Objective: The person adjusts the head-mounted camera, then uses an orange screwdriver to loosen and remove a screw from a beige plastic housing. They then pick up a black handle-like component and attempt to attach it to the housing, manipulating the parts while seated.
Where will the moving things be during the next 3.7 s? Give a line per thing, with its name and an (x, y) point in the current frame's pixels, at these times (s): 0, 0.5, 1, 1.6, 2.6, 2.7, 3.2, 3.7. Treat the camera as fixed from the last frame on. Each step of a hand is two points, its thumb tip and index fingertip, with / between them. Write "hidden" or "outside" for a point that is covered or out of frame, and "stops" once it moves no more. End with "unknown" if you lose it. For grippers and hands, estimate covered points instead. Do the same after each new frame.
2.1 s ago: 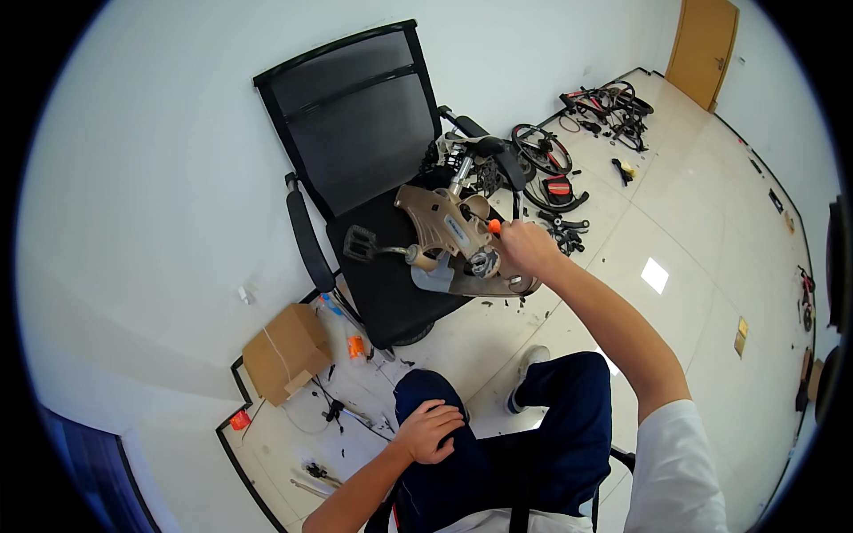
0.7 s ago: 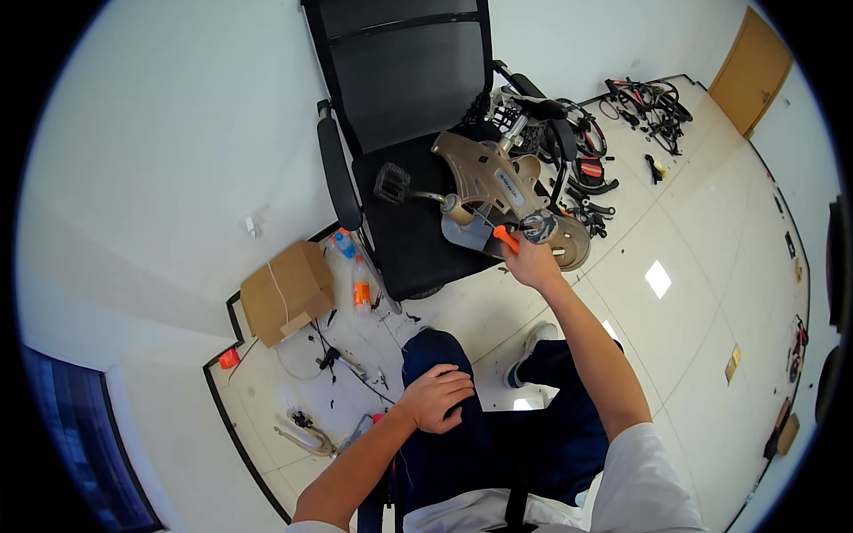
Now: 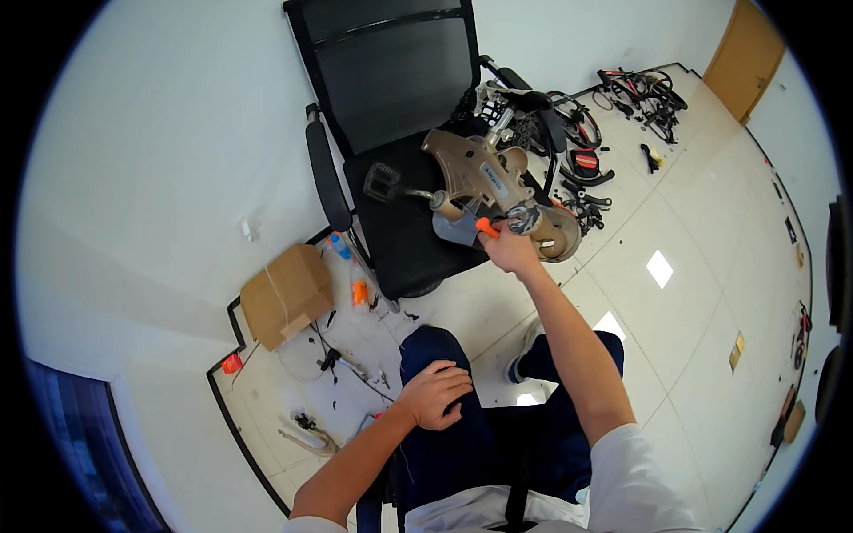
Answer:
orange-handled screwdriver: (484, 225) (489, 230) (490, 229) (487, 231) (502, 217) (506, 217) (495, 219) (521, 232)
left hand: (458, 406)/(471, 389) (471, 412)/(481, 395) (468, 411)/(481, 395) (467, 409)/(478, 393) (470, 404)/(481, 388) (471, 405)/(484, 389) (476, 410)/(491, 393) (486, 416)/(496, 401)
right hand: (480, 235)/(488, 230) (493, 252)/(499, 243) (489, 240)/(494, 233) (484, 246)/(494, 242) (498, 224)/(504, 228) (502, 221)/(507, 226) (494, 231)/(502, 222) (525, 241)/(529, 238)

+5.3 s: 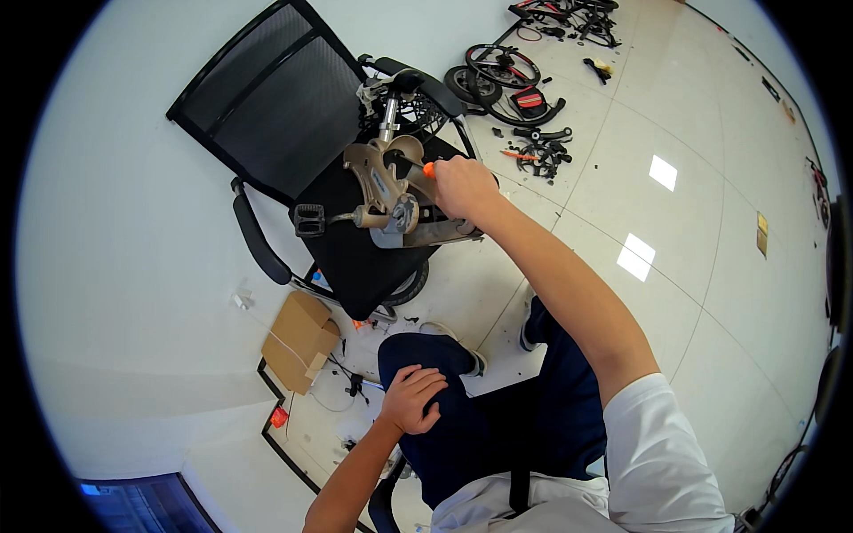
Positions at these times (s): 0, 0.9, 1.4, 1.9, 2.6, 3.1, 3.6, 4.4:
orange-handled screwdriver: (429, 169) (422, 165) (429, 165) (414, 167) (392, 169) (366, 180) (380, 184) (557, 479)

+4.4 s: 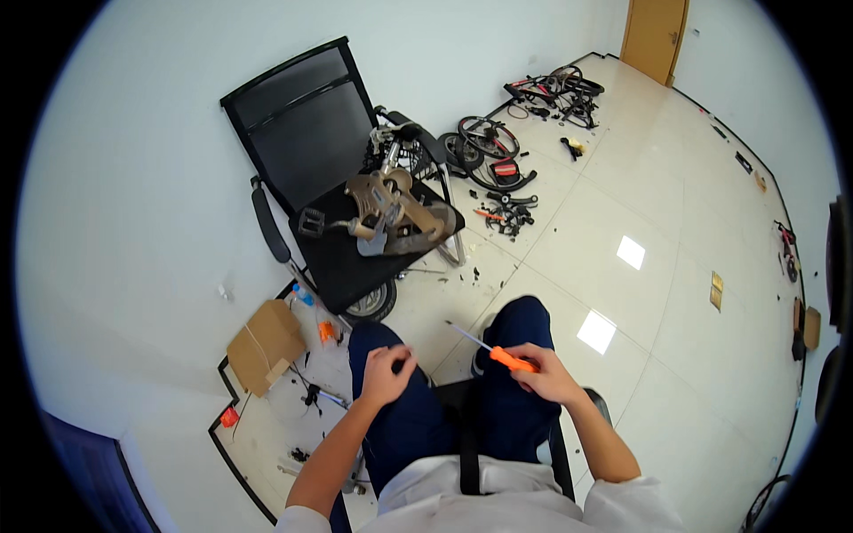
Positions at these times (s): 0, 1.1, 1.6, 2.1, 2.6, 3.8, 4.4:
orange-handled screwdriver: (497, 353) (473, 442) (457, 441) (463, 438) (666, 362) (585, 221) (520, 186)
left hand: (412, 359)/(411, 353) (408, 434)/(411, 425) (393, 434)/(388, 422) (403, 429)/(400, 418) (400, 424)/(395, 400) (475, 261)/(480, 267) (499, 194)/(496, 200)
right hand: (513, 373)/(505, 356) (507, 443)/(507, 434) (501, 440)/(495, 441) (487, 443)/(488, 439) (669, 346)/(656, 341) (593, 210)/(595, 210) (517, 187)/(520, 186)

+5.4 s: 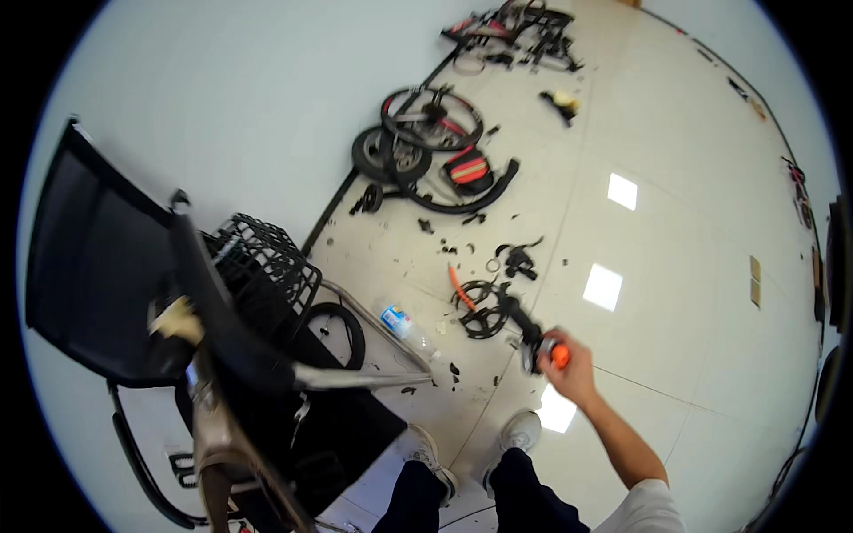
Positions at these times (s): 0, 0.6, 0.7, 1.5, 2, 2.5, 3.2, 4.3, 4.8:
black handlebar piece with bell and brake lever: (528, 330) outside outside outside outside outside outside outside outside

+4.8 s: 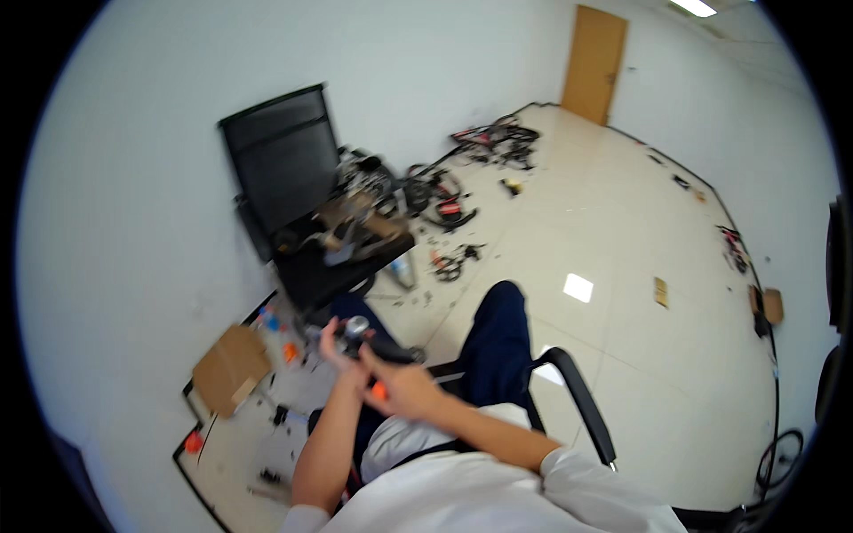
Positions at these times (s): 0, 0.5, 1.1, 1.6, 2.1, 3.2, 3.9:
orange-handled screwdriver: (382, 390) (384, 397) (353, 391) (354, 348) (323, 349) (339, 357) (341, 335)
black handlebar piece with bell and brake lever: (355, 338) (342, 357) (321, 362) (328, 347) (313, 346) (331, 356) (347, 351)
left hand: (331, 321)/(345, 324) (317, 336)/(333, 339) (288, 345)/(320, 346) (318, 334)/(328, 331) (332, 334)/(339, 330) (342, 342)/(348, 336) (347, 336)/(352, 329)
right hand: (367, 387)/(368, 347) (366, 398)/(363, 354) (337, 397)/(334, 365) (349, 353)/(340, 338) (325, 358)/(327, 348) (347, 378)/(315, 358) (340, 360)/(328, 349)

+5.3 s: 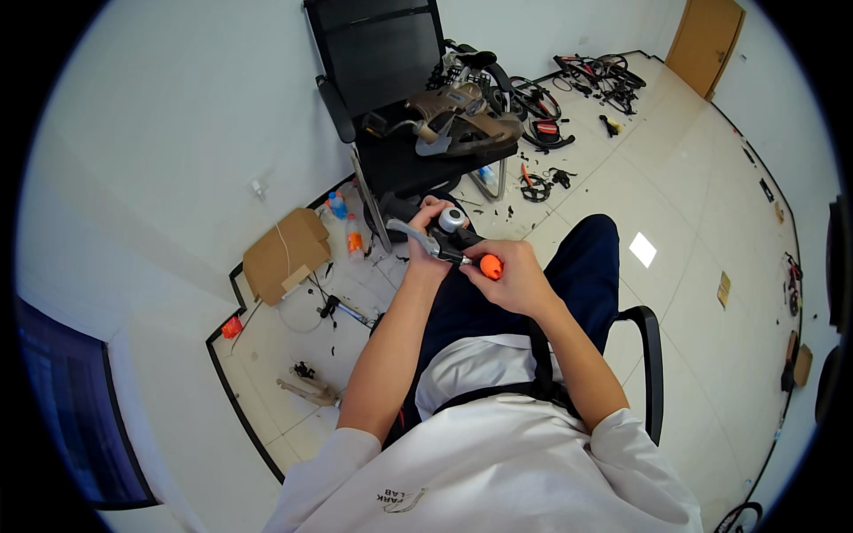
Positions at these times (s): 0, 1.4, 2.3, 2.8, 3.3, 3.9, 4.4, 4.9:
orange-handled screwdriver: (492, 268) (515, 230) (517, 257) (568, 204) (583, 211) (541, 239) (552, 236) (543, 242)
black handlebar piece with bell and brake lever: (448, 233) (446, 218) (467, 228) (516, 202) (517, 226) (498, 218) (504, 218) (492, 212)
left hand: (441, 203)/(434, 209) (432, 193)/(428, 196) (458, 198)/(452, 207) (464, 189)/(503, 193) (489, 240)/(510, 230) (504, 238)/(490, 209) (531, 249)/(502, 220) (521, 235)/(493, 215)
right hand: (470, 271)/(469, 256) (480, 231)/(484, 198) (483, 233)/(485, 243) (542, 201)/(542, 197) (547, 226)/(544, 211) (530, 243)/(537, 224) (537, 236)/(544, 226) (526, 234)/(537, 231)

